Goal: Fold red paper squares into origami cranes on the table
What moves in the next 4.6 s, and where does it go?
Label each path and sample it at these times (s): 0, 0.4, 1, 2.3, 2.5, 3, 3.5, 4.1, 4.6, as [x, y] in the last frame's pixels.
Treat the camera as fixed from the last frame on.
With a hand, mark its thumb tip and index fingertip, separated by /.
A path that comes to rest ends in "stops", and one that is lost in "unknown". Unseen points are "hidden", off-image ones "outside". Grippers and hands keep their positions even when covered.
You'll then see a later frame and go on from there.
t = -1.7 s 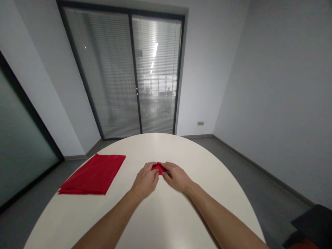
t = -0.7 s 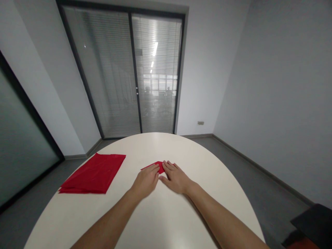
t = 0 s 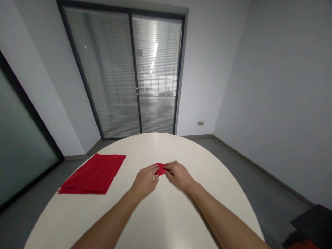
left hand: [157, 174]/[162, 167] [156, 174]/[162, 169] [155, 174]/[161, 170] [159, 176]/[162, 167] [159, 176]/[162, 167] [157, 171]/[160, 169] [158, 172]/[155, 175] [156, 171]/[159, 165] [161, 177]/[166, 169]
right hand: [166, 171]/[162, 170] [167, 172]/[161, 170] [174, 175]/[159, 170] [173, 170]/[163, 168] [172, 169]/[163, 167] [171, 166]/[167, 164] [167, 168]/[166, 171] [166, 168]/[171, 174] [167, 168]/[165, 164]

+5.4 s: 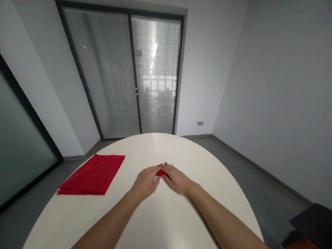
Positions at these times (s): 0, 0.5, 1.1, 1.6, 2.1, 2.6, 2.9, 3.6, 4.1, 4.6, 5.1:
left hand: [159, 176]/[163, 168] [159, 174]/[161, 172] [156, 173]/[158, 173] [155, 174]/[161, 174] [157, 173]/[159, 170] [157, 176]/[160, 170] [158, 178]/[161, 169] [158, 180]/[162, 170] [160, 180]/[164, 169] [161, 180]/[163, 169] [162, 183]/[163, 170]
right hand: [163, 176]/[157, 168] [164, 173]/[161, 175] [166, 171]/[161, 172] [166, 172]/[160, 174] [164, 179]/[160, 182] [165, 178]/[158, 176] [166, 178]/[156, 176] [166, 176]/[160, 177] [164, 176]/[160, 173] [164, 176]/[156, 169] [162, 177]/[159, 167]

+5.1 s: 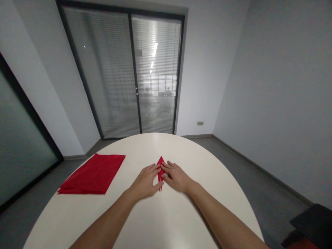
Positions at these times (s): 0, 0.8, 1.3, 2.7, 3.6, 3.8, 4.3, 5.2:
left hand: [162, 182]/[163, 170] [161, 181]/[166, 173] [161, 182]/[167, 175] [155, 177]/[164, 171] [156, 173]/[159, 174] stops
right hand: [162, 176]/[159, 166] [163, 176]/[160, 169] [164, 175]/[162, 168] [166, 171]/[164, 171] [165, 171]/[163, 172] [165, 170]/[164, 172] [166, 170]/[164, 171] [165, 174]/[162, 172]

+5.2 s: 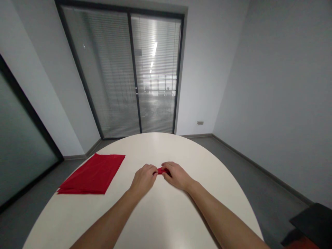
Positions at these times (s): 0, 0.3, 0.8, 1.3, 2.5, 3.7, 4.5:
left hand: [156, 173]/[158, 175] [156, 172]/[158, 175] [156, 172]/[158, 174] [156, 172]/[157, 173] [156, 170]/[158, 172] [156, 168]/[159, 165] [157, 170]/[161, 169]

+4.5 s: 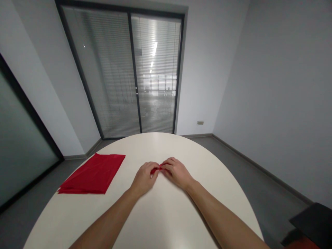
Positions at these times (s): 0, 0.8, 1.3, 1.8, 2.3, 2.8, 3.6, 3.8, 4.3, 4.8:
folded red origami paper: [158, 169] [160, 170] [161, 170] [161, 170] [162, 172] [163, 173] [161, 172] [162, 172] [162, 169] [161, 168]
left hand: [157, 170]/[161, 169] [155, 169]/[158, 168] [158, 172]/[158, 171] [158, 170]/[159, 171] [157, 169]/[157, 172] [156, 174]/[162, 174] [154, 174]/[160, 174] [155, 173]/[160, 174] [158, 180]/[163, 168] [158, 181]/[164, 168]

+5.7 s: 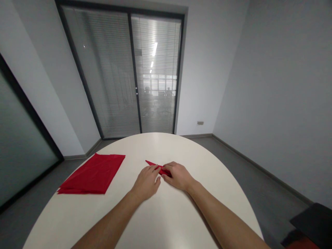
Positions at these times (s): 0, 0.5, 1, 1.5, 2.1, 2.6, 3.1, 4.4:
folded red origami paper: [160, 169] [160, 169] [161, 170] [161, 168] [161, 170] [162, 175] stops

